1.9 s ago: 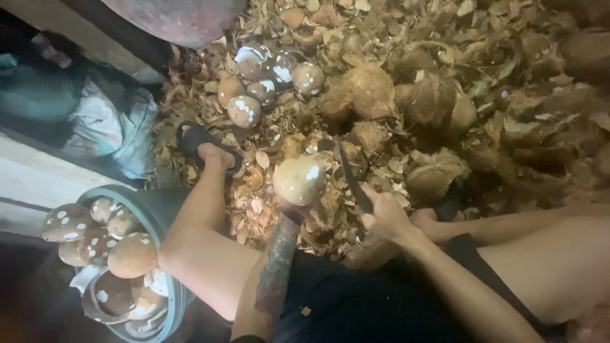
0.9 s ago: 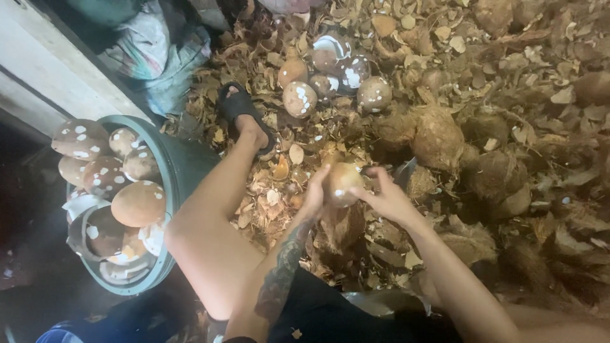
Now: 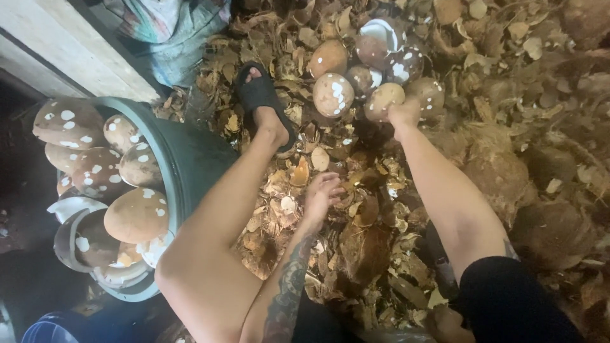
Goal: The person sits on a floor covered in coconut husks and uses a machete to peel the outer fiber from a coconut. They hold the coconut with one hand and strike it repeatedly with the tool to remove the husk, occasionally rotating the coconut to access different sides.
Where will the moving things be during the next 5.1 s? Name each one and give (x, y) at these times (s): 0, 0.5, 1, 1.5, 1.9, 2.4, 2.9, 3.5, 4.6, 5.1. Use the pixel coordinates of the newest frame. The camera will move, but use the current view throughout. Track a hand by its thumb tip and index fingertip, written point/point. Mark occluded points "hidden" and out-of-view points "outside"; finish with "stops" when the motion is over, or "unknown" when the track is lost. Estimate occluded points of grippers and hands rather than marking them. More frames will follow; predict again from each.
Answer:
curved machete: (488, 289) (488, 289) (469, 269) (559, 336) (487, 257) (473, 278) outside outside (460, 329) (426, 327)
brown fibrous coconut: (505, 295) (505, 295) (505, 295) (505, 295) (505, 295) (505, 295) (505, 295) (484, 282) (361, 245) (371, 244)
left hand: (338, 179)/(337, 173) (347, 188)/(342, 182) (390, 216)/(395, 194) (372, 165)/(372, 151) (325, 141)/(321, 127) (327, 169)/(326, 155) (381, 208)/(379, 199) (471, 298)/(472, 251) (353, 213)/(342, 202) (369, 226)/(352, 201)
right hand: (392, 105)/(398, 102) (421, 160)/(420, 155) (430, 276)/(448, 255) (490, 319)/(492, 331) (418, 237)/(418, 240) (422, 265)/(418, 253) outside outside (414, 329)/(417, 318) (394, 305)/(398, 298)

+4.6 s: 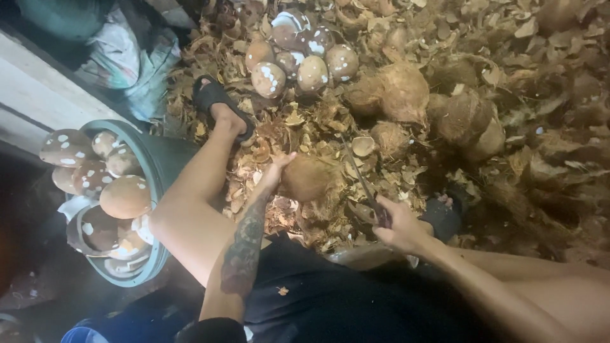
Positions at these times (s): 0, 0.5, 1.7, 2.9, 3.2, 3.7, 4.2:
curved machete: (362, 183) (350, 200) (359, 161) (378, 145) stops
brown fibrous coconut: (309, 178) (308, 168) (308, 171) (332, 179) (335, 193) (363, 181) (353, 178)
clump of coconut husk fiber: hidden hidden hidden (357, 173) (373, 164) (422, 124) hidden
left hand: (297, 156)/(294, 157) (304, 154)/(297, 150) (290, 157)/(296, 149) (328, 150)/(336, 152) (337, 170)/(358, 150) (366, 166)/(367, 147) (335, 150)/(356, 160)
right hand: (374, 235)/(373, 224) (354, 223)/(357, 217) (368, 197)/(376, 186) (407, 125)/(371, 163) (419, 106)/(386, 155) (485, 95)/(444, 120) (454, 139)/(423, 138)

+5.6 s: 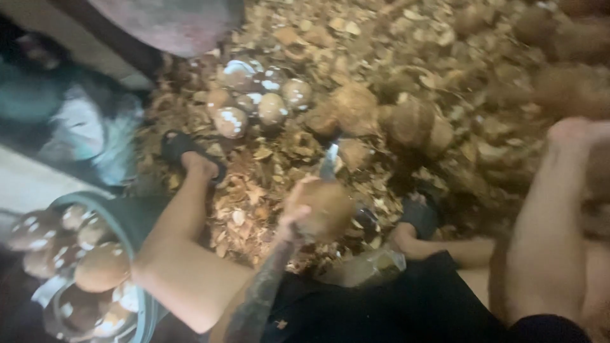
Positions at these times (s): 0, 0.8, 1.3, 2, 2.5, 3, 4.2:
curved machete: (330, 170) (330, 170) (321, 188) (400, 252) (284, 210) (299, 217) (315, 215)
brown fibrous coconut: (322, 210) (293, 206) (284, 208) (283, 202) (281, 202) (281, 203) (282, 210)
left hand: (307, 211)/(314, 182) (305, 222)/(293, 186) (287, 205)/(269, 181) (265, 189)/(274, 189) (265, 188)/(268, 186) (270, 187)/(271, 182) (275, 204)/(267, 186)
right hand: (576, 123)/(589, 123) (382, 182)/(390, 177) (363, 214)/(365, 195) (368, 274)/(367, 285) (319, 279)/(324, 281) (334, 260)/(340, 262) (333, 249)/(334, 256)

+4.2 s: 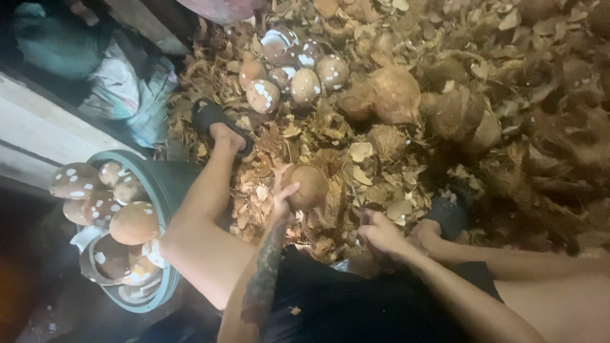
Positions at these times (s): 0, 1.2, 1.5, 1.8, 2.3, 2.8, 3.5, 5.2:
curved machete: (356, 200) (350, 207) (371, 196) (508, 235) (349, 200) (359, 217) (351, 208) (335, 205)
left hand: (300, 180)/(293, 161) (316, 178)/(298, 164) (298, 178)/(291, 164) (296, 181)/(296, 164) (302, 176)/(293, 164) (305, 178)/(292, 161) (298, 178)/(290, 163) (299, 171)/(300, 163)
right hand: (355, 233)/(355, 239) (357, 245)/(358, 245) (368, 222)/(370, 219) (382, 266)/(394, 266) (355, 244)/(354, 237) (363, 243)/(367, 245) (355, 246)/(361, 246) (349, 243)/(351, 223)

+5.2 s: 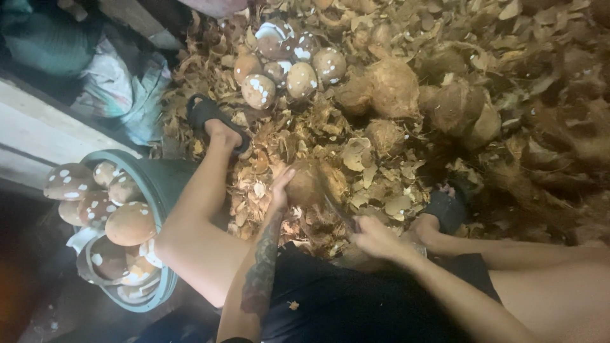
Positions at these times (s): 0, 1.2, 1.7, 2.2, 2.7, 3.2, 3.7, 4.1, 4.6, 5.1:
curved machete: (335, 204) (354, 183) (351, 201) (483, 239) (339, 196) (344, 212) (326, 222) (397, 149) (340, 200) (347, 184)
left hand: (299, 170)/(301, 162) (291, 161)/(294, 163) (294, 167)/(295, 164) (303, 178)/(295, 158) (296, 169)/(295, 160) (293, 166)/(292, 159) (297, 163)/(295, 161) (290, 163)/(292, 170) (298, 164)/(298, 165) (301, 172)/(302, 166)
right hand: (350, 241)/(352, 222) (351, 244)/(360, 248) (354, 234)/(351, 234) (364, 260)/(380, 252) (352, 241)/(358, 239) (344, 235)/(354, 241) (330, 240)/(331, 227) (361, 201)/(369, 198) (354, 238)/(358, 241) (335, 208)/(342, 208)

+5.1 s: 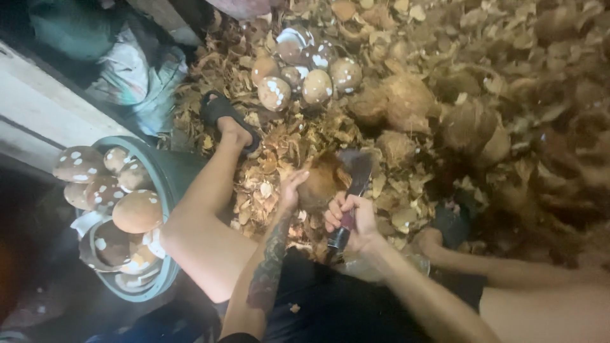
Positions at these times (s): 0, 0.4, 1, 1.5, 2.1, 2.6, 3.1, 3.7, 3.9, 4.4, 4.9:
curved machete: (356, 186) (433, 205) (356, 200) (353, 201) (348, 205) (376, 176) (344, 204) (377, 176) (369, 225) (372, 193) (364, 215)
left hand: (309, 172)/(309, 167) (299, 165)/(300, 162) (307, 163)/(317, 157) (317, 161)/(313, 162) (307, 159)/(313, 159) (309, 169)/(308, 154) (320, 172)/(315, 158) (316, 171)/(310, 159) (318, 166)/(314, 155) (305, 166)/(307, 164) (320, 170)/(319, 163)
right hand: (343, 209)/(350, 209) (376, 248)/(384, 247) (370, 241)/(373, 243) (370, 235)/(376, 234) (358, 238)/(357, 221) (366, 244)/(369, 242) (351, 239)/(355, 241) (350, 227)/(358, 217) (358, 243)/(362, 240) (367, 242)/(370, 238) (363, 241)/(372, 246)

